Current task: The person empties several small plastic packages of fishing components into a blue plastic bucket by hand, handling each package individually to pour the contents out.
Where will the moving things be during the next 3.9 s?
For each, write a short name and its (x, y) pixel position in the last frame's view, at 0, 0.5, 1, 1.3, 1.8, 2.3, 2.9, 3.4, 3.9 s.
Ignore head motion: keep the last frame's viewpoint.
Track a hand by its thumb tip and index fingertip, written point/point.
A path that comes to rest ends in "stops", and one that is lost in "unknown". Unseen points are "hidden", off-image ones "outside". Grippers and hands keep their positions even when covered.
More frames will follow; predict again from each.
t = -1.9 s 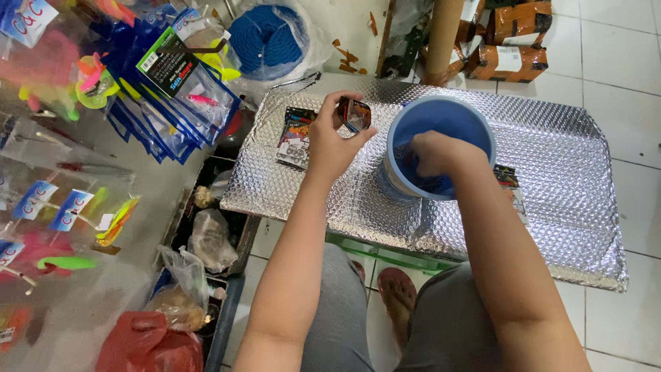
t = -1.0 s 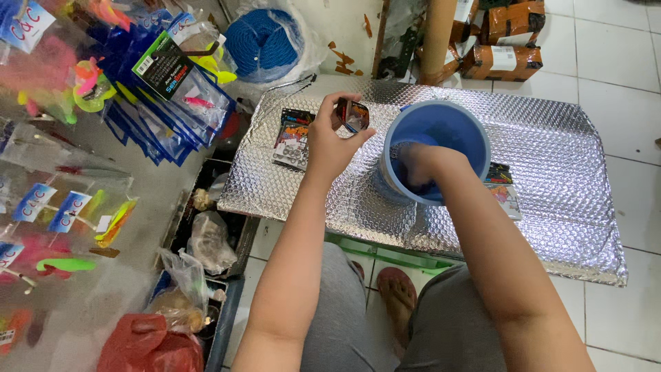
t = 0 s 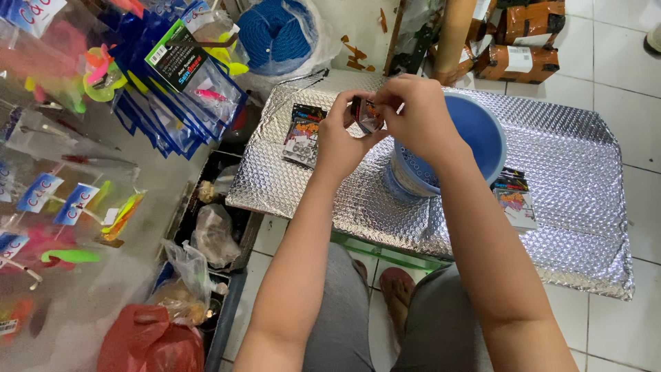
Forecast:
right hand: (386, 108)/(380, 106) (388, 109)/(377, 104) (387, 109)/(378, 105) (427, 108)/(414, 108) (434, 171)/(425, 166) (430, 185)/(428, 178) (432, 179)/(427, 178) (417, 160)/(413, 153) (412, 99)/(393, 95)

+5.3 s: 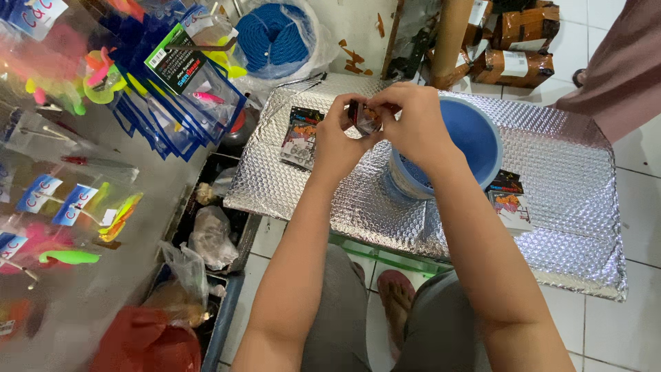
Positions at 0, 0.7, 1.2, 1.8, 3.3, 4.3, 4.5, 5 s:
small printed plastic packet: (365, 118) (366, 117) (368, 119) (369, 119) (366, 119) (365, 119) (367, 123) (380, 112)
right hand: (381, 107)/(371, 106) (430, 172)/(423, 166) (425, 196)/(420, 187) (424, 198)/(418, 188) (398, 112)/(394, 108) (372, 110)/(373, 108) (380, 117)/(378, 112) (401, 107)/(393, 98)

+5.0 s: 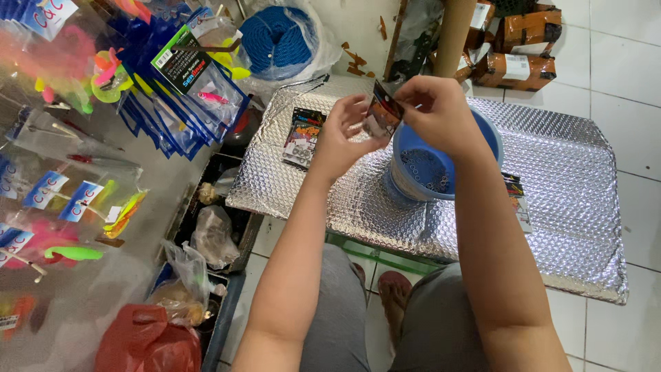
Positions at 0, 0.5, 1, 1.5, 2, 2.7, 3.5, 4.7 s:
small printed plastic packet: (382, 113) (377, 116) (391, 118) (401, 128) (406, 135) (409, 139) (410, 149) (414, 146)
left hand: (390, 143)/(365, 97) (396, 137)/(375, 106) (369, 118)/(374, 118) (385, 132)/(384, 126) (394, 143)/(390, 137) (396, 148)/(396, 140) (399, 143)/(398, 137) (400, 142)/(401, 145)
right hand: (403, 108)/(395, 100) (400, 112)/(390, 104) (412, 103)/(409, 97) (419, 110)/(418, 107) (420, 113)/(418, 110) (422, 119)/(420, 114) (409, 137)/(409, 127) (412, 136)/(409, 124)

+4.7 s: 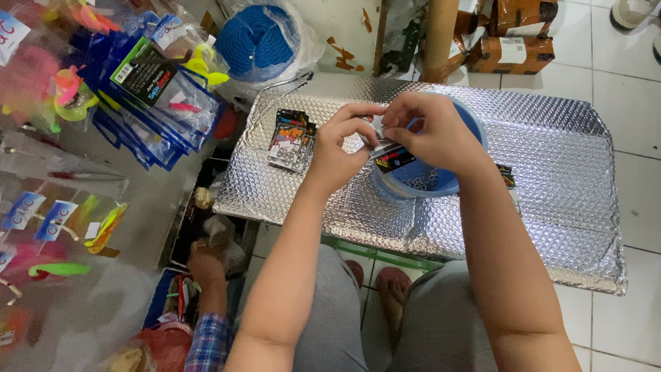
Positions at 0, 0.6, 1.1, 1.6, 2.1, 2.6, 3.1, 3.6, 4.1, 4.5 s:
small printed plastic packet: (389, 146) (390, 140) (396, 128) (383, 111) (391, 112) (384, 105) (301, 109) (298, 128) stops
left hand: (375, 142)/(374, 145) (375, 141)/(378, 146) (391, 139)/(390, 123) (383, 123)/(354, 84) (389, 121)/(375, 100) (391, 121)/(382, 107) (302, 118)/(295, 108) (291, 132)/(285, 120) (321, 144)/(280, 116) (311, 145)/(280, 118)
right hand: (389, 135)/(384, 122) (393, 128)/(388, 109) (407, 116)/(405, 99) (398, 130)/(406, 86) (408, 112)/(414, 86) (400, 98)/(407, 82) (410, 91)/(411, 84) (406, 97)/(410, 90) (410, 97)/(413, 90) (414, 96)/(418, 93)

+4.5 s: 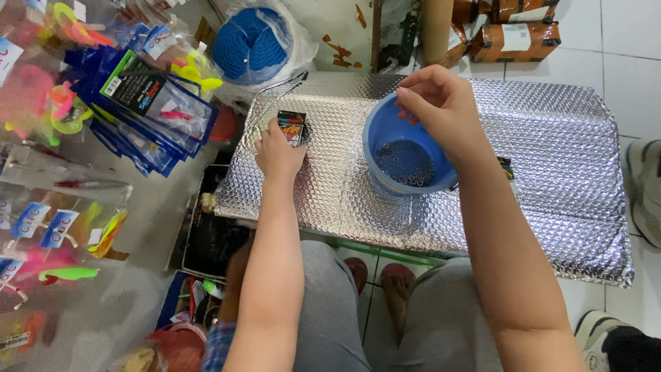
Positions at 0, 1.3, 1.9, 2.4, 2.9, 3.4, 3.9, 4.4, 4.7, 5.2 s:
small printed plastic packet: hidden (502, 197) (497, 197) (554, 133) (423, 136) (391, 136) (390, 136) (387, 137) stops
left hand: (306, 145)/(274, 120) (520, 258)/(535, 241) (475, 236)/(481, 197) (508, 240)/(515, 210) (448, 173)/(417, 121) (371, 135)/(383, 122) (372, 131)/(382, 117) (371, 135)/(380, 116) (366, 131)/(377, 117) (369, 129)/(380, 118)
right hand: (398, 93)/(402, 90) (498, 183)/(522, 167) (499, 185)/(512, 168) (555, 125)/(567, 113) (423, 127)/(441, 119) (383, 142)/(388, 102) (386, 131)/(386, 103) (389, 136)/(382, 106) (391, 130)/(380, 104) (388, 138)/(380, 111)

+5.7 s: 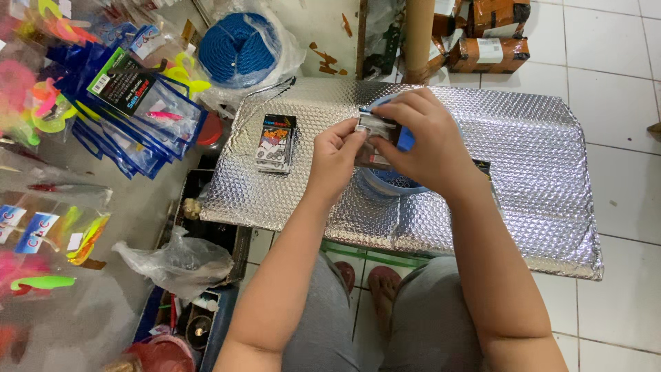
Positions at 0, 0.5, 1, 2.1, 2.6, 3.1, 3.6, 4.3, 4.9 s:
small printed plastic packet: (376, 139) (378, 138) (378, 138) (379, 141) (380, 152) (368, 149) (369, 152) (369, 136) (363, 135)
left hand: (362, 132)/(374, 123) (370, 130)/(378, 121) (376, 130)/(383, 122) (374, 133)/(381, 125) (374, 138)/(382, 133) (363, 117)/(378, 129) (377, 150)/(390, 141) (394, 170)/(374, 109) (382, 154)/(356, 97)
right hand: (376, 139)/(375, 115) (381, 130)/(386, 129) (381, 126)/(390, 129) (389, 119)/(395, 122) (392, 116)/(400, 118) (386, 117)/(390, 116) (384, 122)/(386, 113) (388, 127)/(369, 142) (355, 157)/(364, 131)

